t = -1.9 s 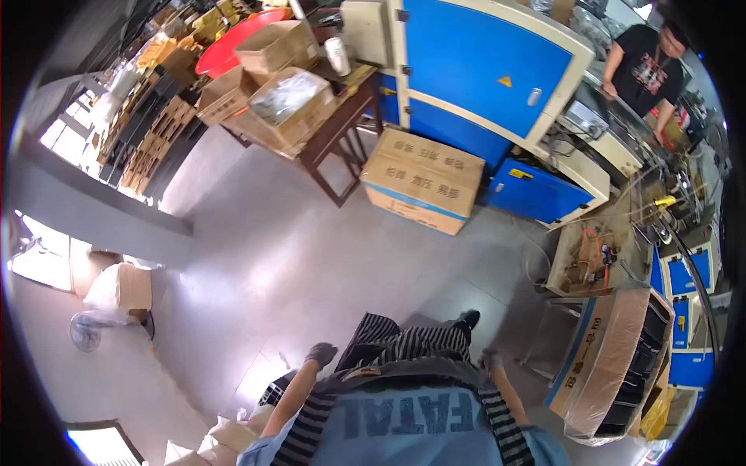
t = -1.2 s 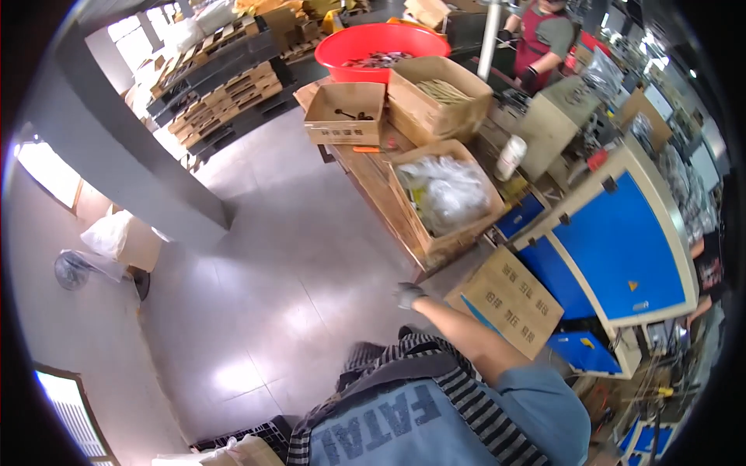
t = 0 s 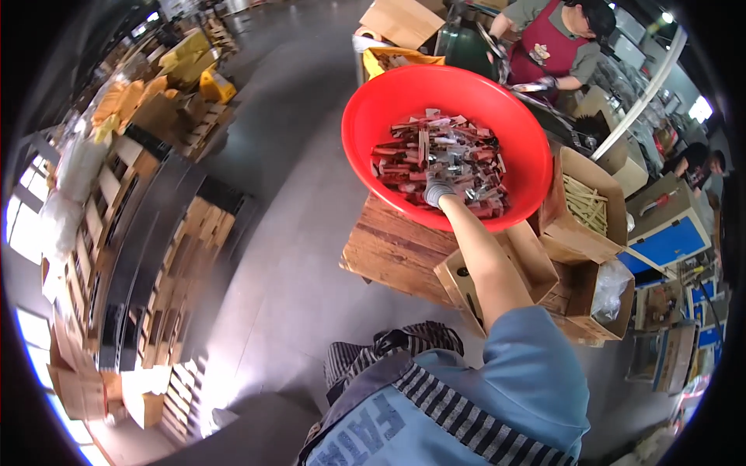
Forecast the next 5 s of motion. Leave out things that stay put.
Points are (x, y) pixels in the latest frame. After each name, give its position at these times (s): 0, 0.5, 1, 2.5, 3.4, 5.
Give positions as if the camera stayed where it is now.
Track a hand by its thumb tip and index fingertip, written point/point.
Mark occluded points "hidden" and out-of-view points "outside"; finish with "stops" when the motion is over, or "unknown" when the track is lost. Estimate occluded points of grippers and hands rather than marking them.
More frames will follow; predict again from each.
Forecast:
long strip of printed plastic wrappers: hidden hidden hidden (414, 120) (387, 141) (374, 98)
left hand: (123, 407)/(126, 404) (289, 268)/(292, 270) (286, 134)/(290, 129) (406, 132)/(418, 135) (393, 139)/(402, 142) (392, 80)/(395, 82)
right hand: (418, 186)/(422, 173) (383, 203)/(386, 194) (414, 173)/(421, 157) (406, 121)/(409, 120) (381, 145)/(392, 139) (404, 138)/(414, 145)

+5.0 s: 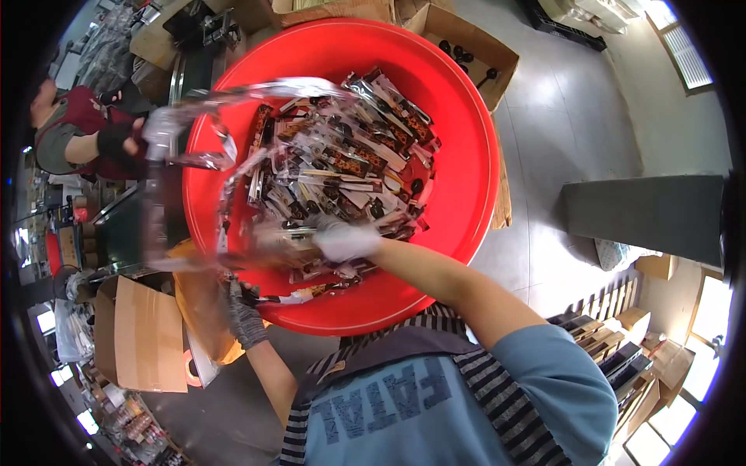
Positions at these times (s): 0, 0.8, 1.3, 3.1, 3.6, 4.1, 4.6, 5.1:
yellow and red handled scissors: hidden (406, 187) (420, 216) hidden hidden hidden hidden hidden
long strip of printed plastic wrappers: (274, 296) (213, 249) (224, 207) (37, 265) (25, 218) hidden (65, 66) hidden
left hand: (233, 284)/(232, 279) (180, 245)/(183, 226) (195, 184)/(211, 162) unknown
right hand: (310, 226)/(309, 210) (424, 189)/(423, 194) (436, 221)/(424, 194) unknown

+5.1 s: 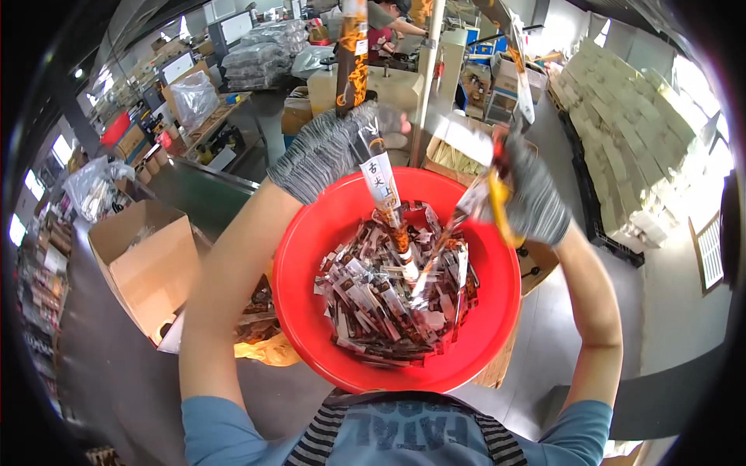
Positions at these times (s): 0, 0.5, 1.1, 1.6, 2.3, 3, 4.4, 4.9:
yellow and red handled scissors: (494, 175) (438, 207) (432, 331) stops
long strip of printed plastic wrappers: (356, 93) (437, 88) (244, 138) (271, 173) (312, 158) (254, 116) (308, 183) (303, 219)
left hand: (372, 108)/(395, 119) (373, 145)/(420, 113) (119, 207)/(120, 208) (209, 274)/(211, 272) (229, 75)/(248, 65) (188, 72)/(204, 61) (276, 69)/(277, 57) (356, 227)/(350, 219)
right hand: (487, 180)/(490, 140) (448, 230)/(455, 199) (429, 328)/(442, 319) (387, 340)/(381, 322) (450, 241)/(462, 221) (416, 269)/(426, 259) (311, 206)/(293, 193) (304, 181)/(297, 169)

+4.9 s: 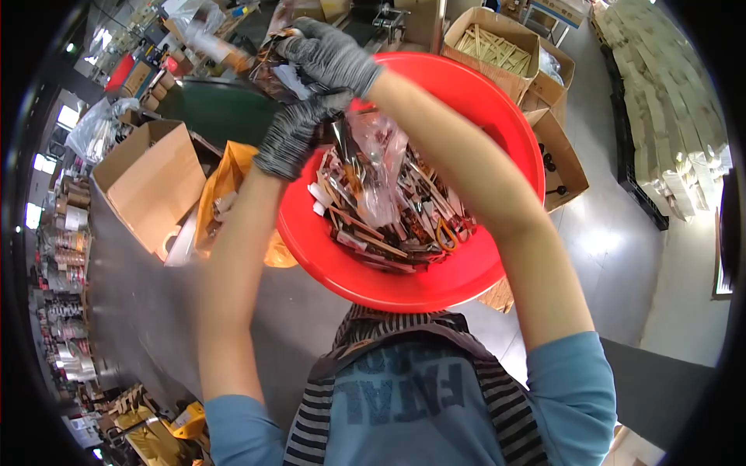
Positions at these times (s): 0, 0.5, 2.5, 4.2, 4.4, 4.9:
long strip of printed plastic wrappers: (297, 87) (233, 182) hidden hidden hidden hidden
bunch of wrapped chopstick packets: hidden hidden hidden (339, 127) (325, 119) (349, 125)
left hand: (356, 90)/(354, 87) (252, 216)/(247, 202) (342, 162)/(343, 169) (322, 113)/(319, 113) (318, 110)/(315, 109) (345, 109)/(345, 111)
right hand: (302, 47)/(295, 38) (406, 178)/(405, 179) (362, 154)/(362, 148) (431, 145)/(421, 132) (407, 155)/(402, 149) (352, 145)/(349, 132)

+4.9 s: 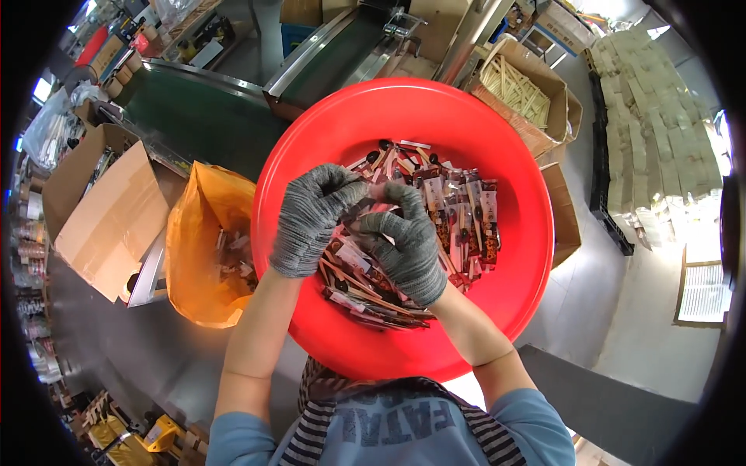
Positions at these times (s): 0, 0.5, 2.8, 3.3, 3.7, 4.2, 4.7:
bunch of wrapped chopstick packets: (364, 210) (392, 264) (364, 307) (376, 325) (346, 302) (351, 302) (360, 304)
left hand: (360, 186)/(358, 188) (402, 233)/(399, 233) (364, 328)/(361, 319) (372, 337)/(372, 319) (350, 317)/(348, 312) (347, 309)/(343, 298) (358, 318)/(358, 310)
right hand: (365, 236)/(364, 223) (398, 255)/(415, 216) (355, 287)/(357, 282) (336, 233)/(336, 227) (350, 268)/(351, 264) (350, 260)/(345, 258) (330, 209)/(338, 200)

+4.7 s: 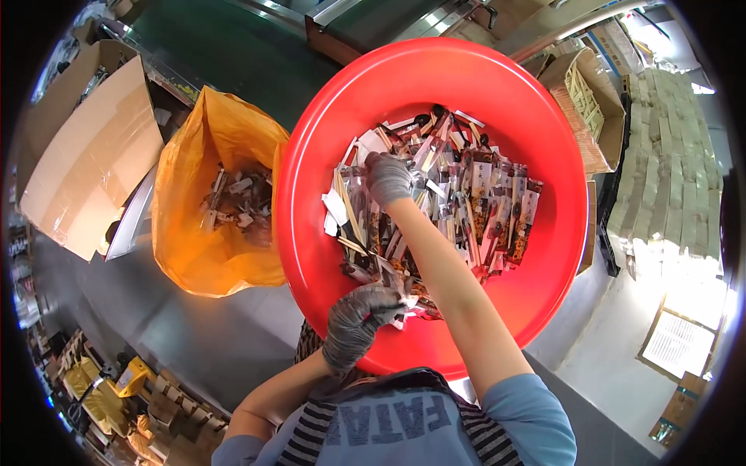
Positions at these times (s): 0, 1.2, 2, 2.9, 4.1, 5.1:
bunch of wrapped chopstick packets: (400, 301) (390, 290) (402, 293) (396, 298) (393, 275) (393, 280)
left hand: (394, 316)/(398, 308) (370, 293)/(374, 280) (388, 297)/(395, 286) (379, 298)/(379, 286) (359, 243)/(358, 239) (355, 253)/(358, 245)
right hand: (363, 170)/(374, 162) (382, 203)/(381, 195) (421, 168)/(418, 161) (423, 188)/(418, 183) (449, 262)/(464, 257) (444, 285)/(451, 242)

